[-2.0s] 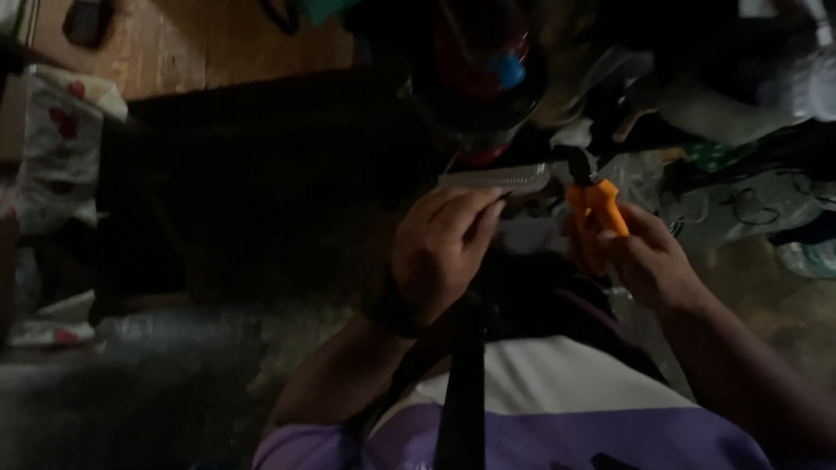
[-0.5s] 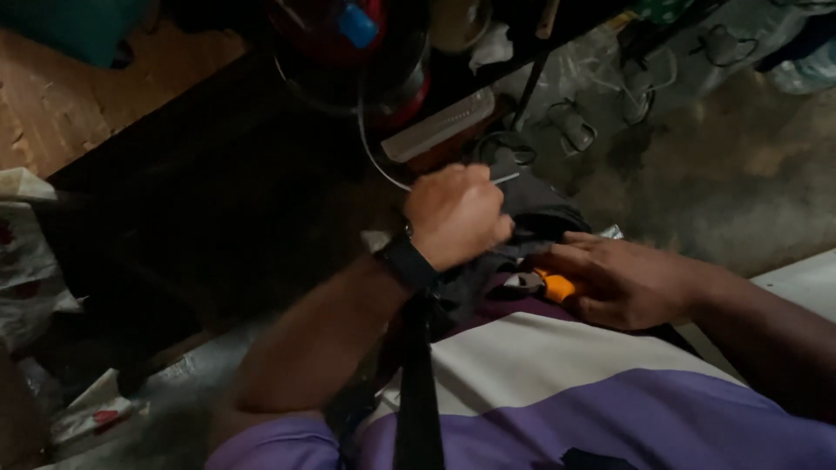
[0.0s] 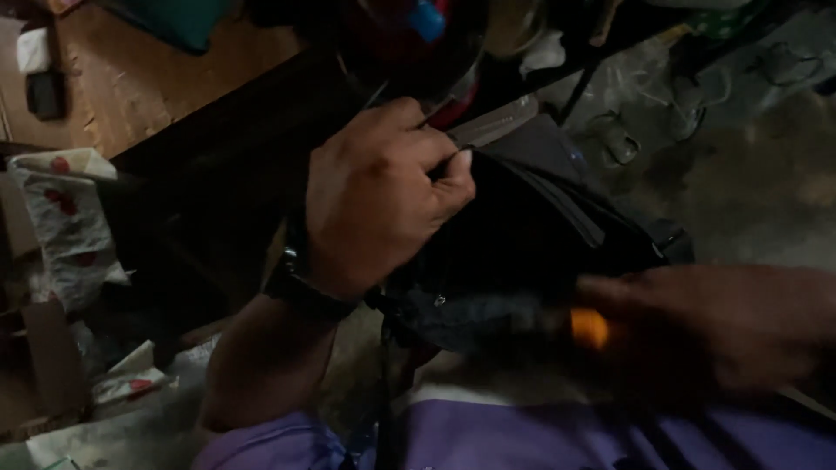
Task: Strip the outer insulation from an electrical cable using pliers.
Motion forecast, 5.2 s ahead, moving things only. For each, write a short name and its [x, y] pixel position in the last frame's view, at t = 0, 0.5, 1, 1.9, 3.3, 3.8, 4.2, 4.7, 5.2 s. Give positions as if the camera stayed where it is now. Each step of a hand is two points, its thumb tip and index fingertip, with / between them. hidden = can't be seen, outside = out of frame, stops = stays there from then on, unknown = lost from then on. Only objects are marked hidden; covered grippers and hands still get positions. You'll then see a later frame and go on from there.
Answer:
thin grey cable: [376, 97] [367, 110] [375, 145] hidden [345, 149] [336, 153] [340, 158] [346, 171] [348, 170]
left hand: [470, 156]/[443, 166] [474, 164]/[443, 179] [466, 196]/[438, 222] [431, 155]/[390, 118] [482, 210]/[461, 212] [475, 194]/[453, 191] [475, 198]/[448, 202] [467, 206]/[444, 206] [462, 199]/[441, 202]
right hand: [635, 386]/[579, 292] [542, 295]/[493, 277] [544, 235]/[517, 213] [526, 322]/[468, 298] [540, 301]/[507, 256] [529, 256]/[519, 232] [502, 256]/[471, 231] [500, 257]/[478, 232] [496, 267]/[481, 252]

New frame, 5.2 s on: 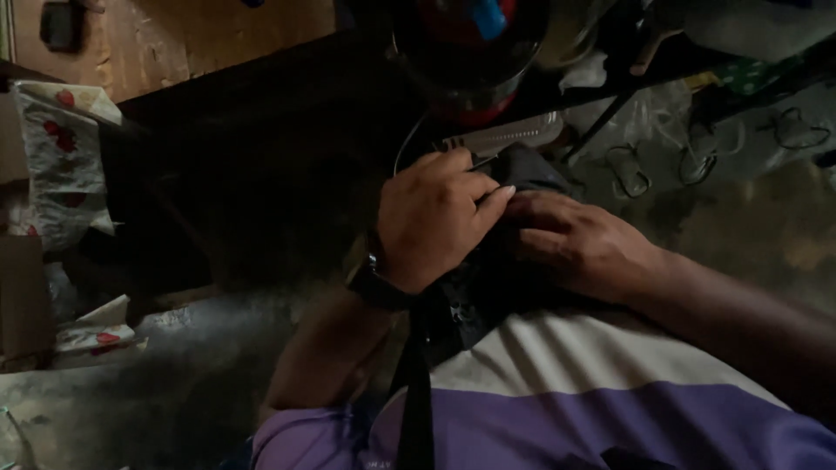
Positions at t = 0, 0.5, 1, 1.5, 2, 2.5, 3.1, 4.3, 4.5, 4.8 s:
thin grey cable: [402, 146] [402, 145] [497, 170] [496, 107] [434, 207] [356, 280] [384, 175] [555, 188] [552, 178] [539, 180]
flat orange plastic stripping tool: [544, 240] [555, 239] [567, 239] [582, 212] [502, 236] [412, 337] [387, 253] [398, 254] [387, 245] [393, 280]
left hand: [509, 191]/[486, 191] [507, 190]/[488, 191] [536, 215]/[522, 193] [587, 200]/[597, 170] [477, 254]/[490, 238] [386, 329]/[432, 332] [390, 277]/[378, 249] [387, 270]/[413, 245] [375, 263]/[395, 226] [388, 296]/[401, 259]
right hand: [525, 263]/[514, 246] [525, 262]/[516, 245] [582, 266]/[591, 249] [588, 265]/[598, 241] [547, 245]/[541, 212] [484, 252]/[451, 227] [458, 178]/[411, 198] [620, 207]/[593, 195] [637, 175]/[597, 162] [597, 199]/[576, 172]

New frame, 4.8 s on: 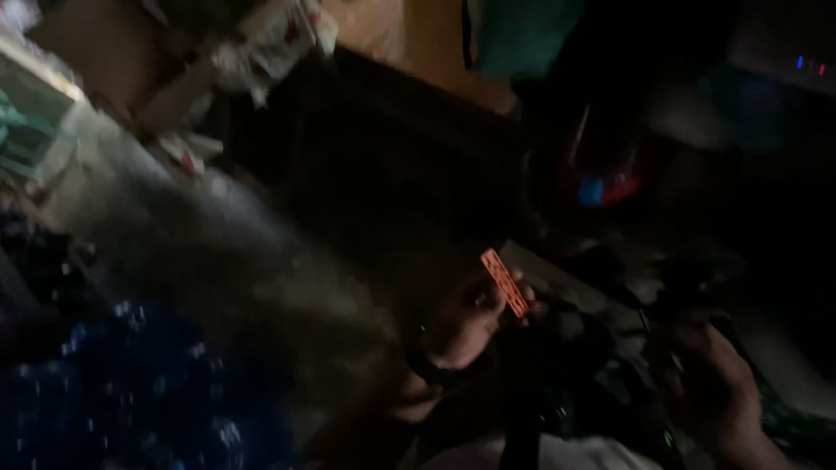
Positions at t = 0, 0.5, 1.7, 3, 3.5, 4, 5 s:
thin grey cable: [644, 320] [627, 333] [576, 320] [577, 329] [573, 322] hidden hidden
flat orange plastic stripping tool: [504, 283] [521, 278] [509, 263] [534, 289] [535, 296] [538, 296] [539, 306]
left hand: [494, 288]/[519, 277] [517, 298]/[531, 263] [509, 286]/[528, 255] [531, 306]/[554, 288] [536, 314]/[554, 297] [495, 303]/[560, 294] [560, 320]/[553, 300]
right hand: [673, 368]/[679, 337] [650, 358]/[688, 337] [607, 352]/[614, 338] [596, 354]/[618, 318] [588, 337]/[583, 316] [587, 325]/[579, 290] [570, 332]/[560, 310]

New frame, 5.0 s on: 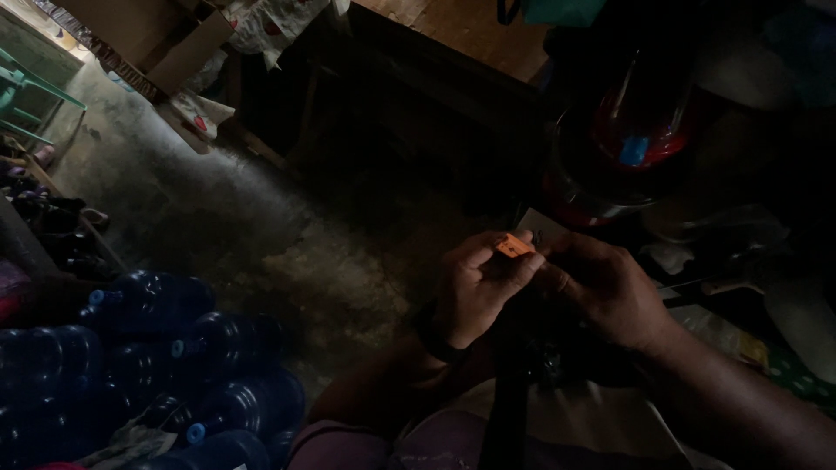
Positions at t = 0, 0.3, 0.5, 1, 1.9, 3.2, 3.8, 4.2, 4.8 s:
flat orange plastic stripping tool: [515, 245] [508, 245] [502, 242] [441, 231] [427, 227] [425, 229] [451, 243] [488, 250] [522, 263]
left hand: [535, 260]/[530, 240] [527, 254]/[527, 238] [508, 249]/[510, 230] [464, 242]/[461, 221] [464, 233]/[439, 216] [464, 239]/[437, 227] [495, 267]/[463, 250] [512, 267]/[485, 260] [521, 289]/[509, 270]
right hand: [546, 276]/[539, 256] [545, 274]/[545, 248] [551, 279]/[551, 260] [559, 283]/[558, 267] [549, 283]/[548, 270] [560, 269]/[550, 249] [579, 285]/[553, 254] [562, 270]/[545, 250] [584, 240]/[555, 243]

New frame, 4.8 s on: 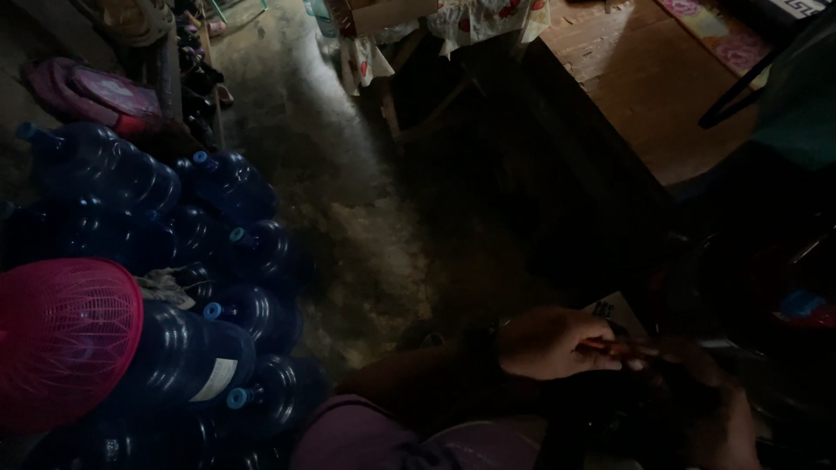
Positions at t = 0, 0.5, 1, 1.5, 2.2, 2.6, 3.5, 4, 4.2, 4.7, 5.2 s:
flat orange plastic stripping tool: [619, 349] [676, 346] [693, 357] [718, 369] [636, 356] [633, 355] [611, 391] hidden hidden hidden hidden
small clear plastic packet: hidden hidden hidden hidden hidden hidden hidden hidden hidden [644, 362] [641, 344]
left hand: [611, 372]/[604, 348] [603, 349]/[611, 327] [611, 408]/[608, 392] [574, 365]/[581, 382] [569, 390]/[563, 355] [561, 369]/[550, 358] [585, 326]/[569, 321] [594, 329]/[580, 320] [595, 330]/[581, 320] [605, 337]/[597, 314] [638, 344]/[645, 338]
right hand: [700, 361]/[657, 349] [701, 377]/[710, 353] [720, 380]/[742, 377] [737, 426]/[747, 401] [678, 383]/[675, 367] [667, 386]/[670, 366] [642, 419]/[633, 391] [621, 394]/[623, 367] [649, 389]/[645, 370] [654, 372]/[648, 364] [703, 359]/[676, 339]

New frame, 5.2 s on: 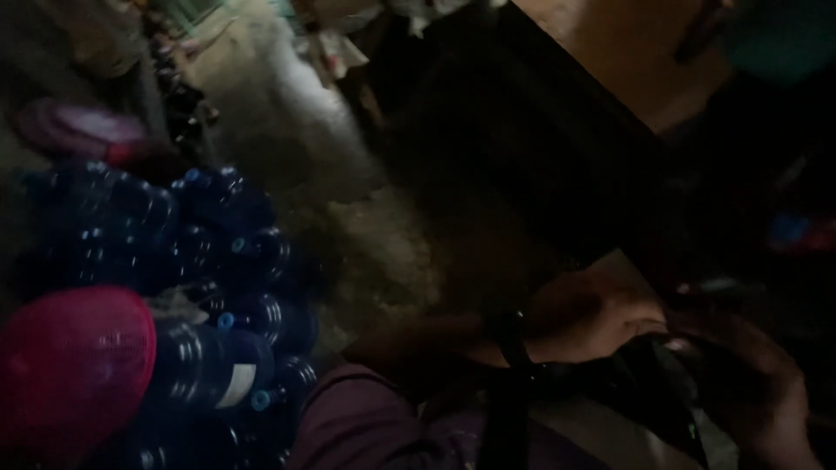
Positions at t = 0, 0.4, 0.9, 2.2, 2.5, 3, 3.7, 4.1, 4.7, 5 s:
thin grey cable: hidden hidden hidden [689, 296] [688, 299] hidden hidden [673, 293] [680, 286] [674, 285]
small clear plastic packet: [659, 331] [654, 315] [646, 292] [644, 310] [656, 305] [587, 260] [578, 279] [589, 292] [606, 297] [628, 280]
small green and orange connector: hidden hidden hidden hidden hidden [610, 293] [615, 307] [598, 309] [604, 309] [606, 307]
left hand: [656, 331]/[664, 323] [654, 324]/[631, 318] [645, 303]/[637, 301] [642, 327]/[640, 265] [645, 328]/[648, 292] [566, 232]/[583, 253] [594, 303]/[580, 270] [588, 313]/[580, 274] [598, 313]/[595, 254] [593, 313]/[575, 246]
right hand: [730, 340]/[698, 319] [746, 317]/[692, 300] [651, 304]/[670, 285] [639, 324]/[654, 315] [645, 323]/[658, 318] [659, 327]/[677, 334] [667, 340]/[666, 320] [631, 350]/[615, 316] [627, 323]/[622, 309] [619, 328]/[620, 314]

